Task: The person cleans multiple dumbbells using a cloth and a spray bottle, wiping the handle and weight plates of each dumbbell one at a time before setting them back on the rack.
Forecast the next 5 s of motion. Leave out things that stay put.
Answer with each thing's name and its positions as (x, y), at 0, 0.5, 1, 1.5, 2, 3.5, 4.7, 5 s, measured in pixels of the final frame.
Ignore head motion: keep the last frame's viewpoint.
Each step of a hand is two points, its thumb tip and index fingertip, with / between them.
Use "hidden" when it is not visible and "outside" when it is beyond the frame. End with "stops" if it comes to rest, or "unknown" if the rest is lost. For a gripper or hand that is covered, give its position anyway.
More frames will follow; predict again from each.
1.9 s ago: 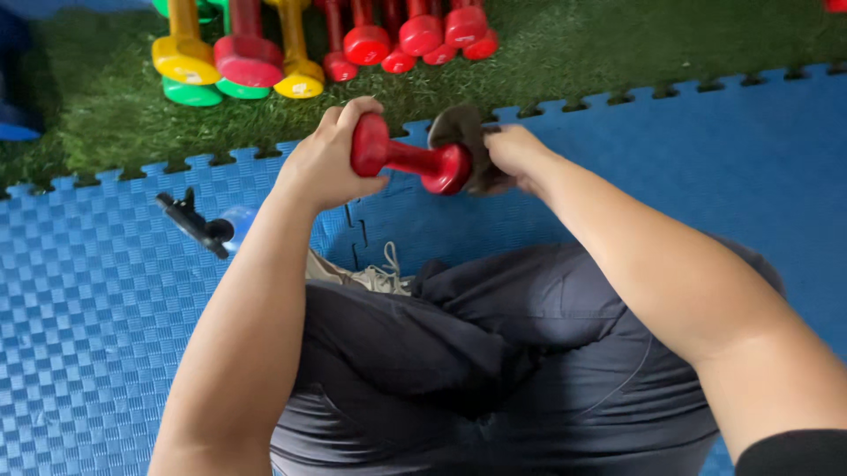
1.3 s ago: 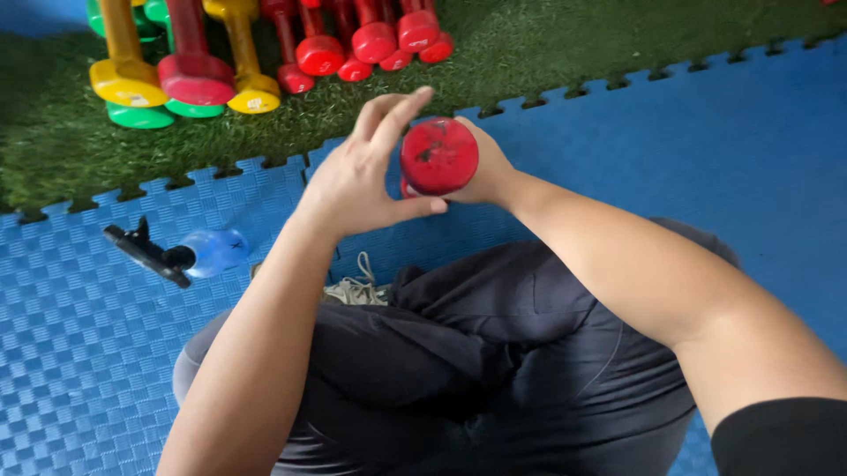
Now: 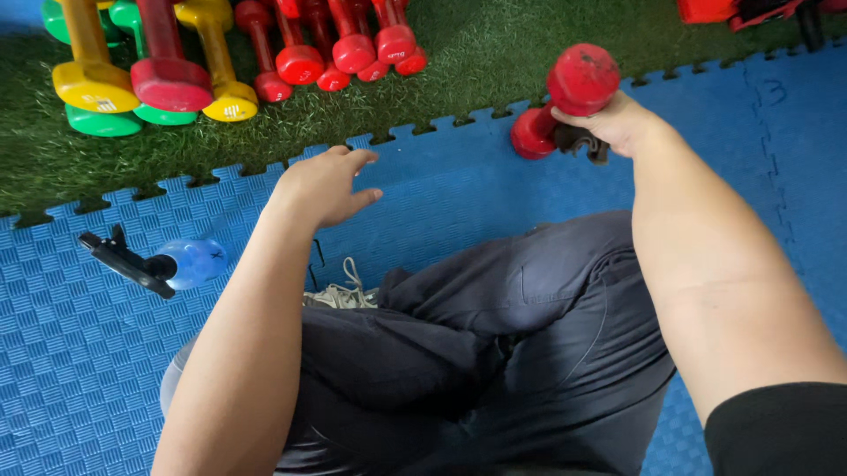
large red dumbbell: (160, 37) (160, 37) (160, 37) (160, 37) (163, 26) (369, 211) (370, 206) (383, 220)
gray-brown cloth: (582, 141) (642, 164) (633, 30) (429, 146) (416, 136) (376, 146) (371, 153) (345, 206)
left hand: (379, 201)/(376, 163) (376, 208)/(370, 177) (311, 128)/(288, 112) (194, 31)/(133, 18) (195, 31)/(182, 39) (407, 182)/(402, 154) (407, 221)/(387, 195) (253, 232)/(236, 209)
right hand: (550, 119)/(556, 104) (602, 169)/(605, 130) outside (437, 111)/(436, 112) (421, 127)/(409, 122) (381, 213)/(353, 196) (376, 196)/(361, 140) (356, 265)/(327, 222)

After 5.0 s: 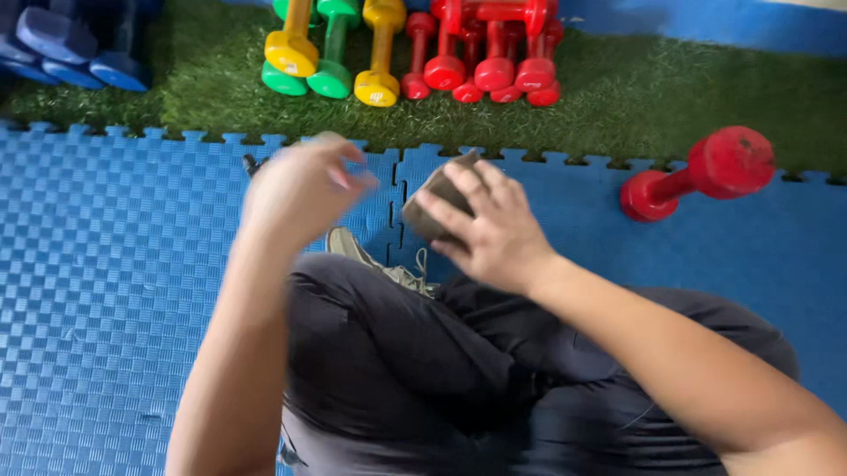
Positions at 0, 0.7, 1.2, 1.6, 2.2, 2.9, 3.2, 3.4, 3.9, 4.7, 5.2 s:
large red dumbbell: (469, 223) (493, 271) stops
gray-brown cloth: (442, 198) (437, 183) (485, 161) (491, 167) (521, 137) (520, 133) (501, 154) (512, 136) (641, 239) (532, 154) (539, 114)
blue spray bottle with black trigger: (253, 165) (283, 196) (392, 151) (415, 169) (428, 178) (425, 188) (408, 171) (385, 156) (482, 262) (425, 165) (516, 192)
left hand: (362, 196)/(356, 174) (298, 194)/(263, 152) (408, 130)/(421, 64) (441, 147)/(450, 122) (467, 178)/(465, 150) (470, 216)/(474, 170) (440, 188)/(442, 145) (425, 177)/(424, 134) (493, 326)/(525, 273) (458, 167)/(456, 130) (508, 204)/(540, 153)
right hand: (433, 252)/(423, 206) (457, 188)/(441, 164) (512, 154)/(497, 148) (513, 154)/(497, 157) (554, 118)/(520, 109) (523, 174)/(521, 121) (563, 165)/(545, 144) (590, 136)/(585, 118) (724, 110)/(689, 138) (584, 97)/(600, 118) (555, 116)/(541, 106)

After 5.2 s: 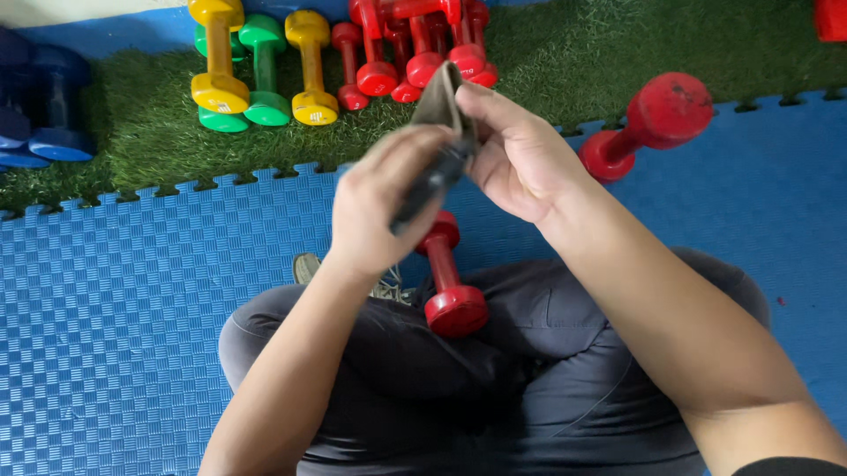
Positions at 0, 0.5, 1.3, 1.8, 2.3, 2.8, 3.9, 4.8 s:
gray-brown cloth: (445, 108) (411, 159) (436, 134) (434, 150) (418, 158) (414, 153) (420, 190) (397, 167)
blue spray bottle with black trigger: (421, 196) (364, 183) (306, 181) (299, 188) (375, 179) (373, 177) (370, 170) (326, 202)
left hand: (435, 203)/(450, 148) (390, 150)/(378, 122) (325, 147)/(299, 92) (326, 159)/(290, 99) (404, 149)/(368, 109) (400, 145)/(360, 104) (402, 179)/(401, 130) (378, 231)/(387, 166)
right hand: (463, 106)/(449, 98) (434, 157)/(428, 113) (535, 92)/(549, 15) (521, 90)/(540, 22) (417, 149)/(444, 90) (419, 145)/(437, 103) (414, 166)/(425, 115) (425, 202)/(423, 176)

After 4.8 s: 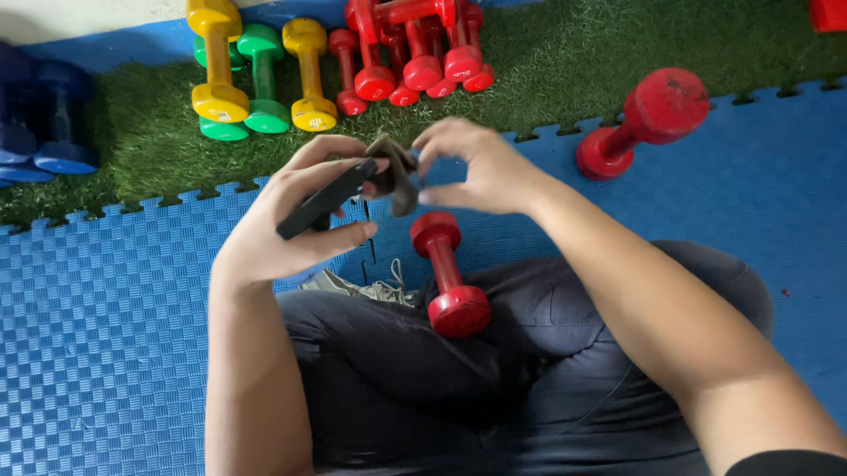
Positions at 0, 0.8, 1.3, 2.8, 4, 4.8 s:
gray-brown cloth: (394, 171) (344, 180) (349, 134) (508, 241) (408, 147) (457, 114)
blue spray bottle with black trigger: (324, 206) (185, 221) (153, 214) (399, 231) (281, 187) (358, 189)
left hand: (377, 234)/(383, 170) (268, 258)/(294, 186) (215, 212)/(218, 151) (453, 299)/(490, 213) (362, 216)/(366, 168) (367, 172)/(410, 108)
right hand: (423, 204)/(421, 178) (404, 227)/(416, 206) (465, 131)/(465, 119) (520, 221)/(473, 112) (431, 197)/(451, 163) (503, 110)/(472, 80)

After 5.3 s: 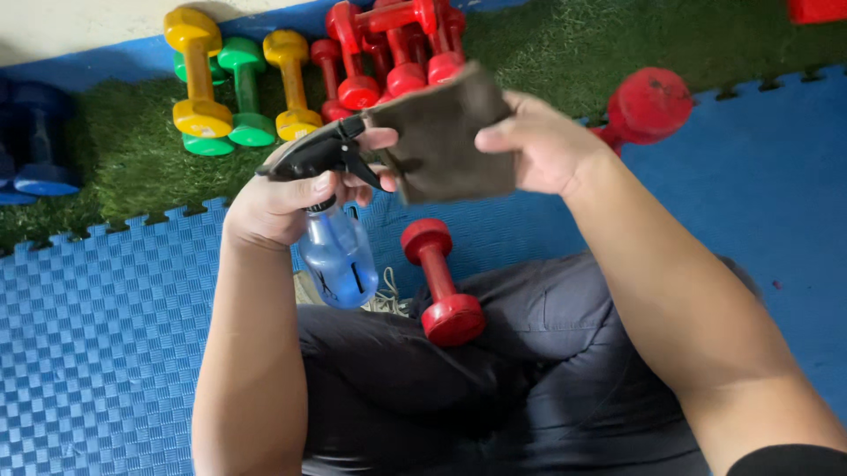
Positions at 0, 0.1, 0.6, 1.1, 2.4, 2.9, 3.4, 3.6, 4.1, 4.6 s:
large red dumbbell: (438, 278) (438, 278) (438, 278) (438, 278) (438, 278) (438, 278) (438, 278) (438, 278) (438, 278) (434, 250)
gray-brown cloth: (441, 138) (436, 160) (429, 159) (440, 144) (458, 98) (450, 110) (477, 85) (478, 87) (493, 94) (518, 91)
blue spray bottle with black trigger: (330, 218) (325, 223) (310, 230) (317, 224) (373, 205) (290, 163) (186, 279) stops
left hand: (333, 194)/(388, 141) (333, 199)/(387, 146) (332, 222)/(377, 158) (349, 213)/(370, 149) (432, 194)/(421, 171) (332, 163)/(322, 127) (204, 268)/(129, 264) (218, 284)/(83, 272) (399, 246)/(428, 232) (434, 267)/(440, 264)
right hand: (483, 153)/(464, 122) (466, 166)/(442, 157) (457, 182)/(411, 145) (468, 159)/(448, 117) (498, 74)/(455, 73) (490, 83)/(442, 76) (503, 64)/(470, 61) (505, 63)/(469, 54) (520, 61)/(498, 53) (556, 42)/(512, 34)

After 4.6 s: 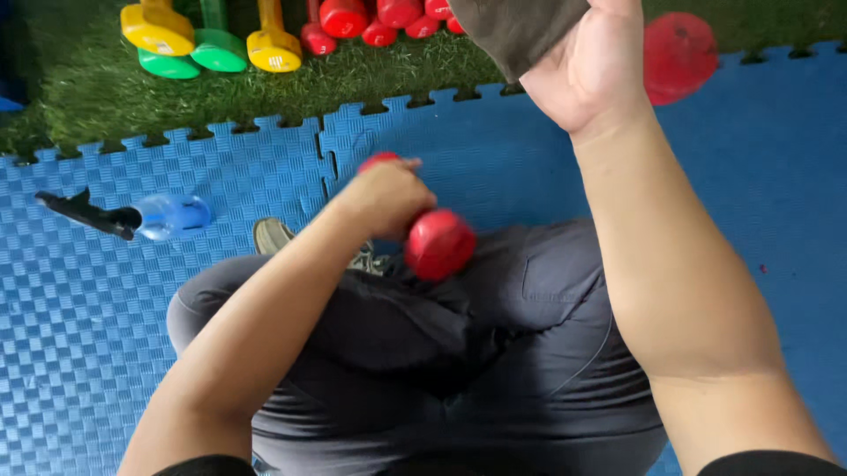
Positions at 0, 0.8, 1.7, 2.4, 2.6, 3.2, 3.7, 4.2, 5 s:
large red dumbbell: (413, 212) (364, 138) (377, 137) (394, 145) (390, 143) (384, 127) (363, 120) (349, 128) (344, 140)
gray-brown cloth: (513, 26) (375, 72) (447, 62) (423, 93) (417, 86) (417, 130) (374, 157) (419, 121) (382, 111)
left hand: (413, 229)/(420, 227) (392, 141)/(377, 143) (409, 154)/(394, 152) (433, 166)/(412, 109) (409, 190)/(375, 114) (401, 93)/(357, 43) (326, 46)/(340, 79) (359, 85)/(324, 72) (364, 116)/(322, 102)
right hand: outside (378, 116)/(352, 89) (444, 44)/(450, 62) (423, 77)/(419, 68) (417, 84)/(412, 72) (415, 106)/(407, 100) (377, 194)/(362, 152) (409, 129)/(409, 140) (379, 140)/(372, 108)

